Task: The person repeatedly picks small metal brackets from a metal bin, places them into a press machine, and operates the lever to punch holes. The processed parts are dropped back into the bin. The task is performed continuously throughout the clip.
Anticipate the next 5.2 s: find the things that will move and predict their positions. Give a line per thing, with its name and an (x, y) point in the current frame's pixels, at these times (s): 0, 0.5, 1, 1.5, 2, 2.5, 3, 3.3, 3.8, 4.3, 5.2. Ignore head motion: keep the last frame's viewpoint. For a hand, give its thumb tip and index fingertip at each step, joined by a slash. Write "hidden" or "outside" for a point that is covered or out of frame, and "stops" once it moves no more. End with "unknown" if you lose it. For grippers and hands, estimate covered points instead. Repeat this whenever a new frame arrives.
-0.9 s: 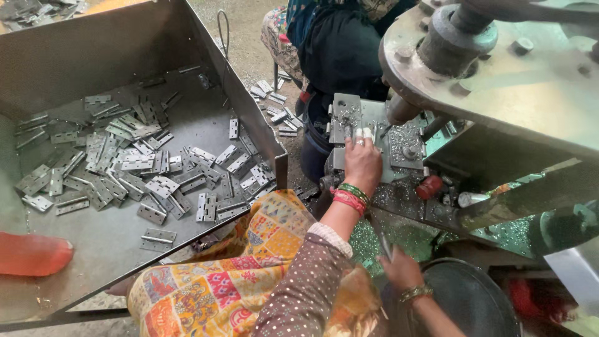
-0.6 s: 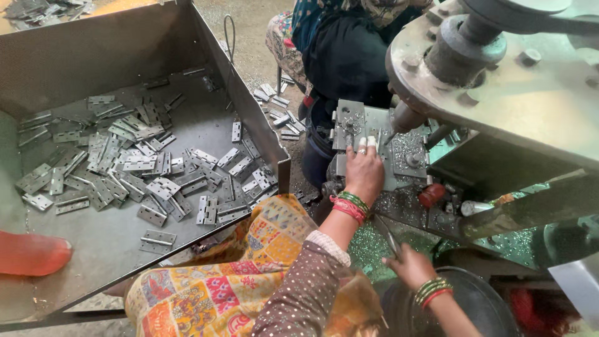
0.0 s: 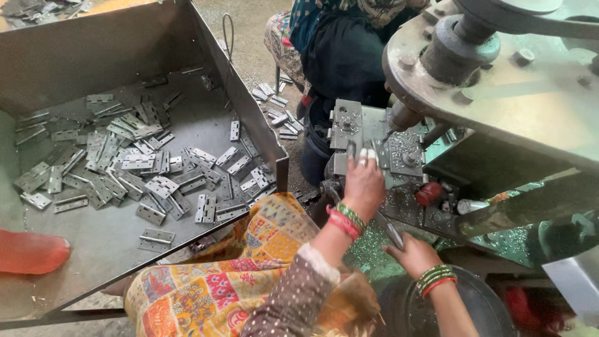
small metal hinge bracket: (377, 152) (383, 152) (385, 160) (375, 141) (375, 138) (375, 137) (375, 140) (375, 141) (375, 139) (376, 134) (377, 123)
left hand: (379, 179)/(375, 166) (387, 164)/(388, 157) (380, 188)/(377, 171) (376, 169)/(375, 161) (379, 166)/(374, 156) (381, 166)/(375, 160) (379, 169)/(372, 164) (378, 167)/(373, 163) (377, 163)/(373, 158) (377, 160)/(373, 153) (382, 151)/(378, 148)
right hand: (387, 249)/(404, 248) (385, 245)/(403, 246) (386, 243)/(404, 247) (382, 255)/(397, 254) (381, 254)/(392, 252) (379, 255)/(392, 251) (381, 253)/(393, 253) (389, 249)/(405, 245) (389, 251)/(405, 249) (388, 247)/(405, 246) (388, 249)/(402, 251)

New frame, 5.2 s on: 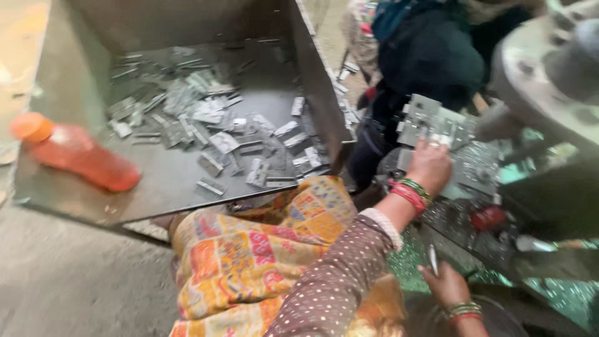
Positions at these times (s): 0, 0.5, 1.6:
metal press lever: (431, 255) (423, 241) (466, 250)
small metal hinge bracket: (447, 135) (432, 133) (452, 142)
left hand: (443, 165)/(439, 161) (437, 161)/(434, 161) (332, 219)/(333, 203)
right hand: (420, 267)/(434, 274) (410, 259)/(423, 256) (347, 297)/(346, 280)

